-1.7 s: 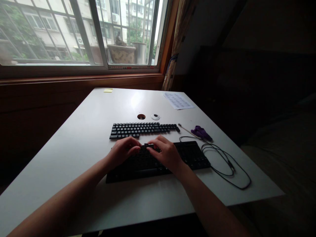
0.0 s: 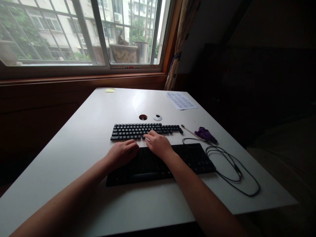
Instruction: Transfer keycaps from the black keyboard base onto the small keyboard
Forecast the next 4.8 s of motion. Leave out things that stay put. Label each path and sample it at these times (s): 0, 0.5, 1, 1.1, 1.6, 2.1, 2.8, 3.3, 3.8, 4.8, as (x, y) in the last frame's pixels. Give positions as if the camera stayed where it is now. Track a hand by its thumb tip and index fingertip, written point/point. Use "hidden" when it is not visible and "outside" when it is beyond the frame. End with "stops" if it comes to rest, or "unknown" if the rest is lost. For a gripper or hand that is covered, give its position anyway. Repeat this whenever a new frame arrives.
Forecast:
left hand: (136, 149)/(137, 150) (136, 150)/(137, 150) (136, 148)/(138, 145) (137, 148)/(138, 144) (138, 149)/(139, 142) (138, 149)/(139, 141) (138, 149)/(139, 140) (138, 148)/(139, 140) (125, 139)/(126, 138) (127, 140)/(128, 138)

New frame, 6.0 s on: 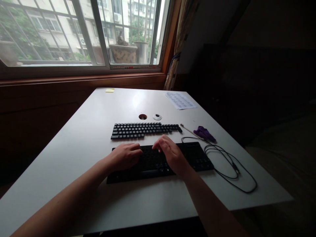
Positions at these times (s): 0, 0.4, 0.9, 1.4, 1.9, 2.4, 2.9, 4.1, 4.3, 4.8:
black keycap: hidden hidden hidden (149, 159) (146, 155) (144, 151) (146, 153) (148, 139) stops
wire keycap puller: (159, 149) (166, 159) (170, 158) (160, 154) (158, 151) (157, 147) (155, 154) (152, 138) (153, 138) hidden
left hand: (138, 155)/(141, 156) (140, 155)/(141, 156) (140, 155)/(142, 156) (146, 163)/(150, 156) (144, 157)/(146, 155) (143, 155)/(143, 150) (144, 157)/(143, 149) (136, 146)/(138, 144) stops
right hand: (163, 139)/(156, 148) (161, 156)/(166, 166) (167, 150)/(167, 158) (160, 145)/(159, 152) (160, 141)/(158, 148) (164, 142)/(162, 149) (149, 156)/(147, 151) (150, 140)/(150, 138) (151, 140)/(150, 136) (150, 142)/(149, 140)

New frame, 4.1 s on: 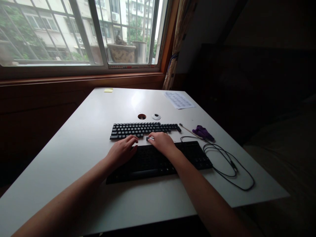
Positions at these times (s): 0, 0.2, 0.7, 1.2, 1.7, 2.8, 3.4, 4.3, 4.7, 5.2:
right hand: (149, 140)/(150, 137) (150, 139)/(149, 136) (149, 142)/(148, 140) (148, 141)/(146, 138) (147, 141)/(145, 136) (147, 141)/(145, 135) (146, 140)/(145, 135) (144, 140)/(145, 134) stops

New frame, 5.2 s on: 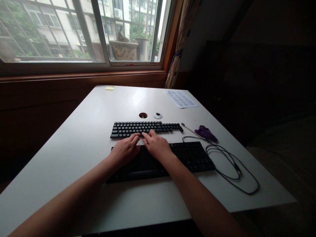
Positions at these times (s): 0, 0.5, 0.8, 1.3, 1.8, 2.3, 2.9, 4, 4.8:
left hand: (138, 146)/(140, 140) (139, 146)/(140, 141) (138, 146)/(140, 141) (139, 146)/(140, 140) (128, 138)/(124, 144) (126, 136)/(121, 143) (126, 135)/(121, 142) (128, 136)/(123, 143) (129, 137)/(125, 142)

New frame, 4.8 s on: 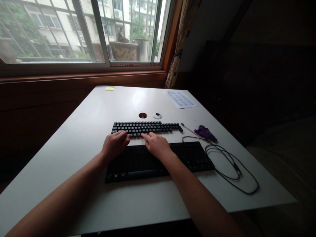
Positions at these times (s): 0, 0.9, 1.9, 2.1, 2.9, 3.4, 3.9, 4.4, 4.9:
black keycap: hidden hidden hidden hidden hidden hidden (151, 156) (145, 149) (147, 153)
wire keycap puller: hidden hidden (165, 131) (172, 137) (171, 159) (174, 158) (165, 152) (158, 148) (155, 155)
left hand: (128, 137)/(124, 142) (128, 137)/(124, 142) (128, 138)/(123, 144) (131, 142)/(127, 147) (138, 152)/(132, 155) (138, 152)/(133, 155) (146, 160)/(150, 153) (144, 153)/(145, 148) (145, 156)/(144, 152)
right hand: (146, 142)/(142, 134) (149, 140)/(146, 133) (163, 129)/(159, 130) (169, 129)/(167, 137) (165, 154)/(172, 165) (174, 149)/(174, 157) (168, 142)/(166, 149) (163, 144)/(162, 151) (152, 155)/(147, 151)

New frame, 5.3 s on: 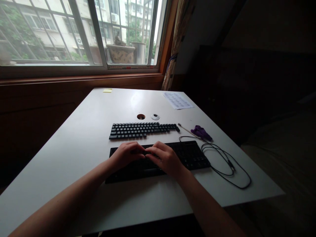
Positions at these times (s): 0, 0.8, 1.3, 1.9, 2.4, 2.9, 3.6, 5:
black keycap: (146, 153) (151, 140) (150, 138) (150, 138) (150, 136) (149, 135) (149, 135) hidden
wire keycap puller: (154, 155) (155, 139) (155, 138) (155, 142) (155, 140) (154, 140) (154, 140) (151, 140)
right hand: (149, 156)/(146, 151) (152, 140)/(152, 139) (154, 139)/(152, 135) (152, 141)/(150, 138) (152, 139)/(150, 136) (152, 139)/(150, 135) (152, 139)/(149, 135) (150, 140)/(147, 134)

